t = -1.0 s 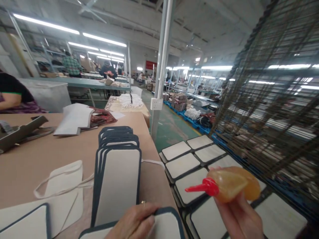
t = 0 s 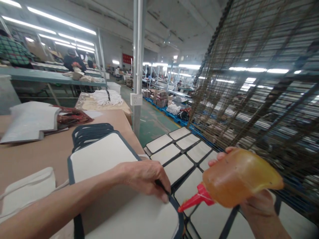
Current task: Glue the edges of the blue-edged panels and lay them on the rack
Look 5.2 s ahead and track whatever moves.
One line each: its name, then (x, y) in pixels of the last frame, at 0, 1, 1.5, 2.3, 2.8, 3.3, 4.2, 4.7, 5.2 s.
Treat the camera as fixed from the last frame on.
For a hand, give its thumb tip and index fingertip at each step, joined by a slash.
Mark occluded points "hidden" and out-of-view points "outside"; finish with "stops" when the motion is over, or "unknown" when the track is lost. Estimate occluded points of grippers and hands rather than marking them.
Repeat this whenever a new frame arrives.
glue bottle with red nozzle: (238, 178) (307, 220) (298, 222) (218, 179) (212, 179) (218, 190) (221, 184) (223, 180) (210, 176)
blue-edged white panel: (122, 199) (153, 232) (144, 230) (102, 211) (93, 214) (92, 217) (105, 212) (120, 211) (120, 211)
left hand: (170, 205)/(166, 206) (209, 209)/(198, 209) (196, 195)/(187, 197) (155, 171)/(148, 176) (151, 169)/(143, 174) (150, 168)/(141, 173) (140, 151)/(133, 158) (135, 150)/(127, 158) (127, 156)/(123, 161)
right hand: (256, 182)/(230, 151) (312, 190)/(300, 188) (316, 199)/(297, 191) (225, 182)/(221, 164) (218, 180)/(216, 165) (224, 192)/(220, 170) unknown

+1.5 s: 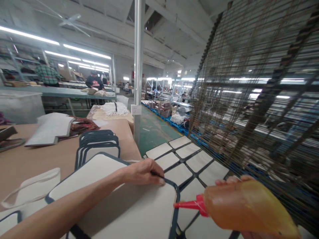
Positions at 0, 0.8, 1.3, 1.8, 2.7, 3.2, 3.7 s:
glue bottle with red nozzle: (242, 207) (190, 175) (186, 176) (187, 183) (192, 179) (194, 177) (180, 170)
blue-edged white panel: (117, 206) (90, 191) (83, 193) (82, 195) (92, 193) (104, 195) (104, 196)
left hand: (165, 185)/(159, 188) (137, 165)/(132, 170) (134, 163)/(128, 168) (133, 162)/(126, 167) (126, 148)/(121, 154) (122, 147)/(117, 155) (116, 151)/(114, 158)
right hand: (255, 186)/(245, 181) (192, 176)/(196, 163) (188, 175)/(193, 164) (188, 182)/(192, 167) unknown

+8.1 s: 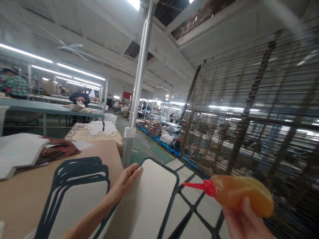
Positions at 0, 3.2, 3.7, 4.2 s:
glue bottle with red nozzle: (238, 194) hidden (267, 226) (266, 233)
blue-edged white panel: (145, 207) (155, 217) (139, 232) (134, 236)
left hand: (143, 168)/(135, 175) (168, 192)/(170, 193) (159, 207)/(159, 208) (157, 204)/(157, 207)

